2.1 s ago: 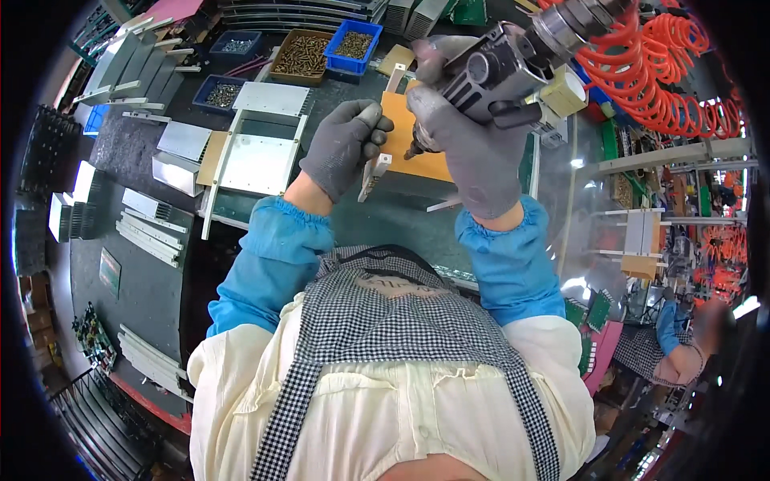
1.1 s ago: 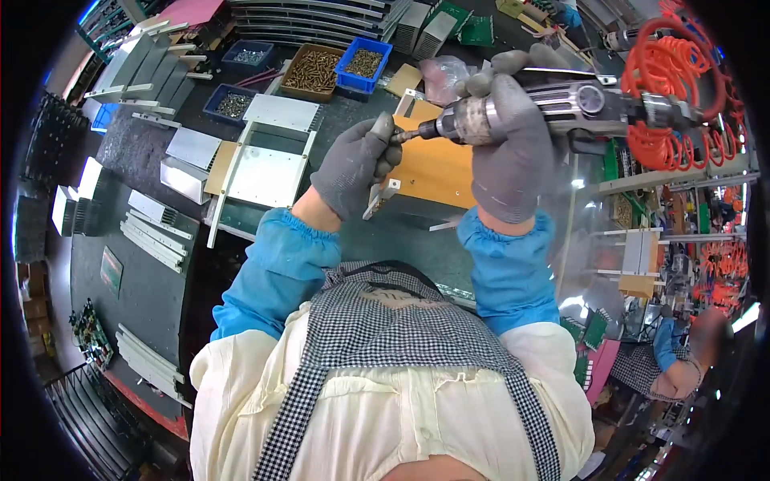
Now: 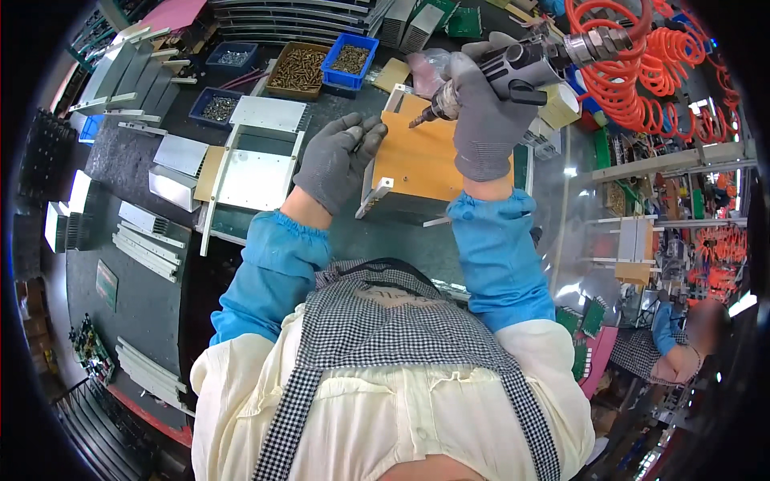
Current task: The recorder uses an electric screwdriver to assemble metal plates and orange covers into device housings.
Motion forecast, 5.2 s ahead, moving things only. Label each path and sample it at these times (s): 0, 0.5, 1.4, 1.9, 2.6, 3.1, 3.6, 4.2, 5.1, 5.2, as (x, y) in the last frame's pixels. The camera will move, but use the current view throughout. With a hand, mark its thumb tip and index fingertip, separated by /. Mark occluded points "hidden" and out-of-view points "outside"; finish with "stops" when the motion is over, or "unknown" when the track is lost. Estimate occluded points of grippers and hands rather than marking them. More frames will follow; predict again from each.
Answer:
pneumatic screwdriver: (499, 79) (482, 57) (469, 46) (538, 91) (574, 149) (555, 155) (549, 149) (593, 182) hidden hidden
assembled housing with orange cover: (421, 159) (426, 160) (424, 151) (430, 156) (435, 166) (427, 164) (427, 164) (437, 165) (418, 167) (419, 164)
left hand: (357, 131)/(363, 118) (370, 131)/(375, 116) (379, 116)/(385, 117) (377, 99)/(389, 125) (391, 122)/(383, 112) (390, 141)/(374, 126) (390, 141)/(377, 128) (345, 152)/(352, 155) (347, 205)/(356, 213) (346, 203)/(352, 210)
right hand: (466, 56)/(492, 43) (430, 53)/(456, 31) (430, 33)/(444, 16) (512, 53)/(542, 28) (537, 129)/(561, 101) (511, 141)/(531, 110) (499, 138)/(517, 109) (577, 157)/(590, 152) (473, 134)/(474, 122) (468, 133)/(470, 124)

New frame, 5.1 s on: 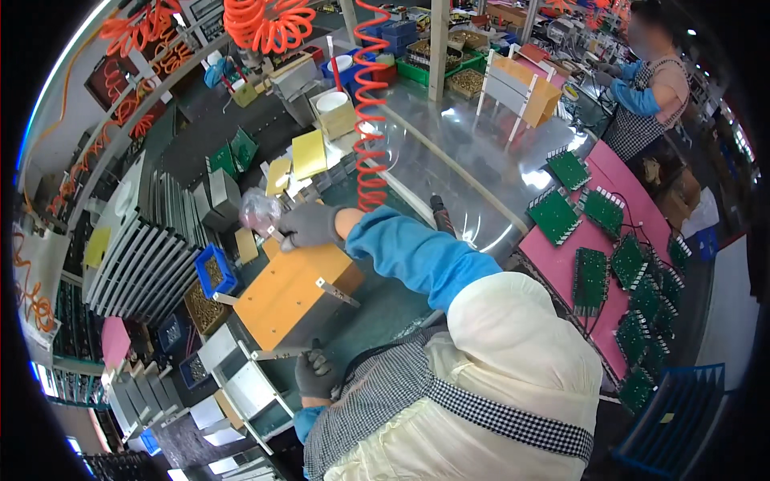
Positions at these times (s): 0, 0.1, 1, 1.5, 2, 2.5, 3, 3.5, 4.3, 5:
assembled housing with orange cover: (295, 295) (295, 291) (504, 145) (491, 107) (497, 104) stops
aluminum heat sink with white rails: (253, 391) (253, 391) (253, 391) (253, 391) (253, 391) (253, 391) (253, 391) (254, 381) (272, 314) (270, 326)
aluminum heat sink with white rails: (123, 410) (123, 410) (123, 410) (123, 410) (123, 410) (123, 410) (123, 410) (123, 410) (125, 407) (145, 376)
left hand: (305, 349)/(313, 349) (303, 350)/(309, 350) (355, 285)/(368, 281) (332, 308)/(336, 305) (379, 289)/(378, 291) (315, 346)/(316, 334) (286, 441)/(292, 437) (277, 476)/(277, 475) (129, 419)/(129, 422) (134, 413)/(137, 407)
right hand: (284, 246)/(281, 234) (283, 248)/(281, 238) (534, 113)/(540, 108) (520, 89)/(524, 89) (529, 68)/(529, 61) (331, 278)/(322, 270) (280, 409)/(269, 408) (275, 442)/(269, 444) (270, 326)/(268, 321) (272, 342)/(273, 327)

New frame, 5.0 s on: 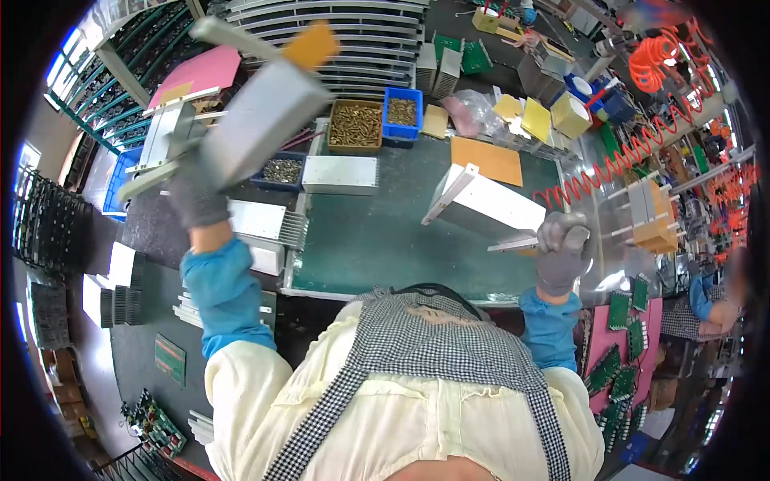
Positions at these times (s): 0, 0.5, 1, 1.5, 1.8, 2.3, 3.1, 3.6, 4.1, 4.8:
aluminum heat sink with white rails: (491, 207) (473, 248) (471, 248) (471, 247) (469, 249) (465, 247) (469, 258) stops
aluminum heat sink with white rails: (259, 120) (467, 204) (466, 215) (465, 215) (467, 213) (468, 215) (473, 215) (473, 215) (469, 215) (465, 174)
orange cover sheet: (487, 160) (487, 160) (487, 160) (487, 160) (487, 160) (487, 160) (478, 159) (480, 160) (603, 155) (478, 212)
left hand: (184, 146)/(192, 144) (436, 158)/(428, 176) (436, 177)/(430, 191) (433, 178)/(428, 194) (434, 178)/(429, 193) (440, 180)/(436, 196) (437, 181)/(433, 194) (440, 181)/(431, 195) (437, 181)/(429, 196) (424, 184)/(431, 189)
right hand: (570, 229)/(558, 218) (540, 266)/(537, 255) (545, 254)/(540, 243) (543, 252)/(541, 238) (543, 252)/(539, 239) (539, 251)/(536, 239) (500, 174)/(500, 142) (509, 170)/(501, 160) (602, 179)/(598, 166) (491, 237)/(470, 234)

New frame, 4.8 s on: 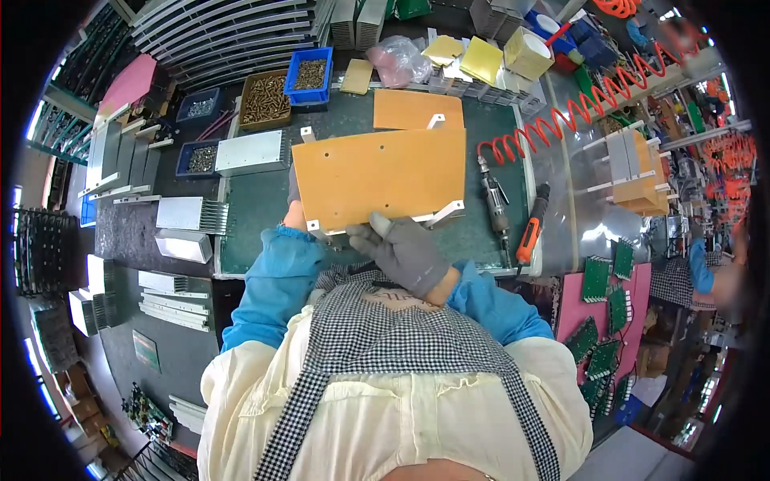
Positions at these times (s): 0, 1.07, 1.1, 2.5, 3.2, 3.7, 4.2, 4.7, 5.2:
orange cover sheet: (380, 177) (382, 196) (381, 196) (387, 192) stops
left hand: (322, 152)/(335, 156) (341, 184)/(326, 173) (342, 183)/(328, 173) (351, 181)/(329, 172) (348, 180)/(331, 176) (348, 181)/(330, 179) (331, 201)/(324, 198) (331, 201)/(327, 205) (330, 199)/(329, 209)
right hand: (381, 210)/(361, 207) (430, 187)/(418, 181) (429, 187)/(418, 180) (437, 183)/(422, 171) (435, 180)/(417, 176) (435, 180)/(418, 173) (435, 182)/(419, 171) (434, 181)/(417, 173) (438, 184)/(423, 170)

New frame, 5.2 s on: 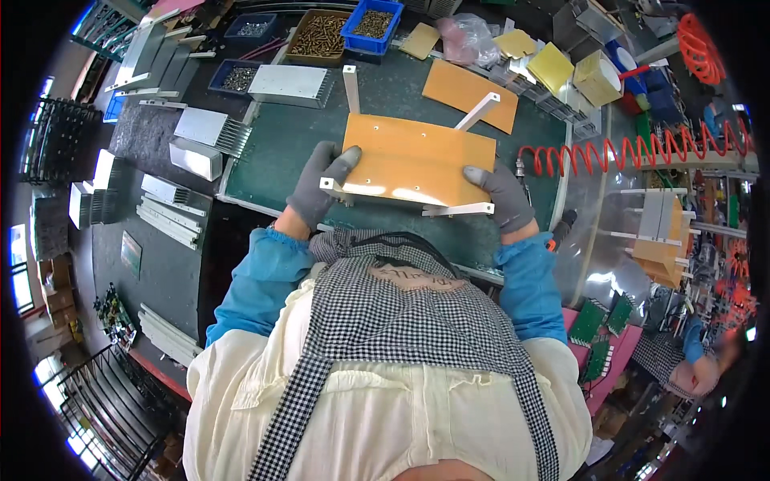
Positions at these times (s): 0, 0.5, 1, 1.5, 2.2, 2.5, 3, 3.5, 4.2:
orange cover sheet: (417, 160) (417, 159) (418, 161) (418, 160) (420, 158) (420, 160) (405, 153) (405, 154) (397, 151)
left hand: (355, 149)/(350, 159) (354, 151)/(355, 156) (352, 149)/(351, 146) (358, 150)/(362, 140) (362, 154)/(364, 142) (359, 153)/(358, 136) (230, 70)/(234, 66) (243, 81)/(241, 78) (219, 79)/(228, 74)
right hand: (471, 170)/(459, 151) (471, 170)/(452, 152) (468, 170)/(450, 155) (468, 169)/(453, 153) (476, 232)/(474, 202) (389, 183)/(379, 165) (399, 190)/(383, 168) stops

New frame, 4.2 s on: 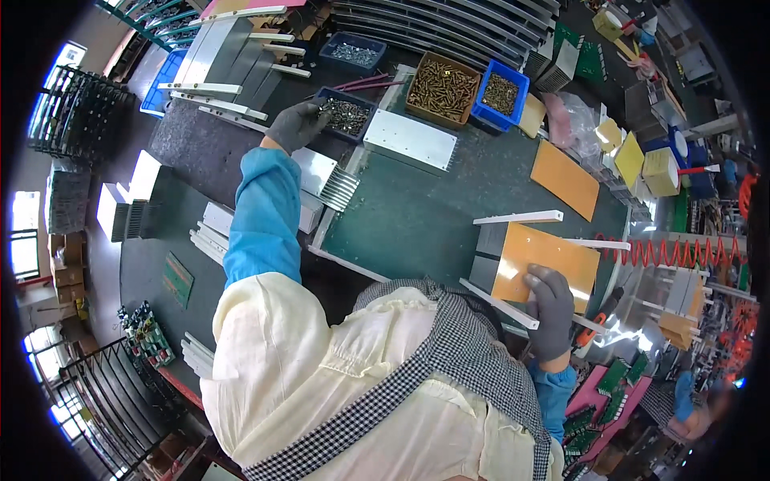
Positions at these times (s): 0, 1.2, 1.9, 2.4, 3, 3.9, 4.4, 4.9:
pneumatic screwdriver: (601, 289) (601, 289) (601, 289) (601, 289) (590, 286) (660, 290) (660, 289) (645, 261)
orange cover sheet: (545, 267) (547, 270) (568, 278) (561, 276) (564, 278) (562, 280) (561, 278) (555, 278)
left hand: (311, 106)/(321, 102) (314, 100)/(322, 96) (556, 247)/(560, 246) (554, 244)/(557, 239) (560, 232)/(556, 242) (561, 226)/(555, 244) (558, 228)/(560, 239) (550, 236)/(557, 227)
right hand: (536, 297)/(532, 278) (535, 293)/(534, 277) (527, 297)/(527, 281) (612, 330)/(612, 318) (583, 295)/(590, 288) (658, 279)/(678, 258) (653, 276)/(673, 256) (619, 254)/(638, 233)

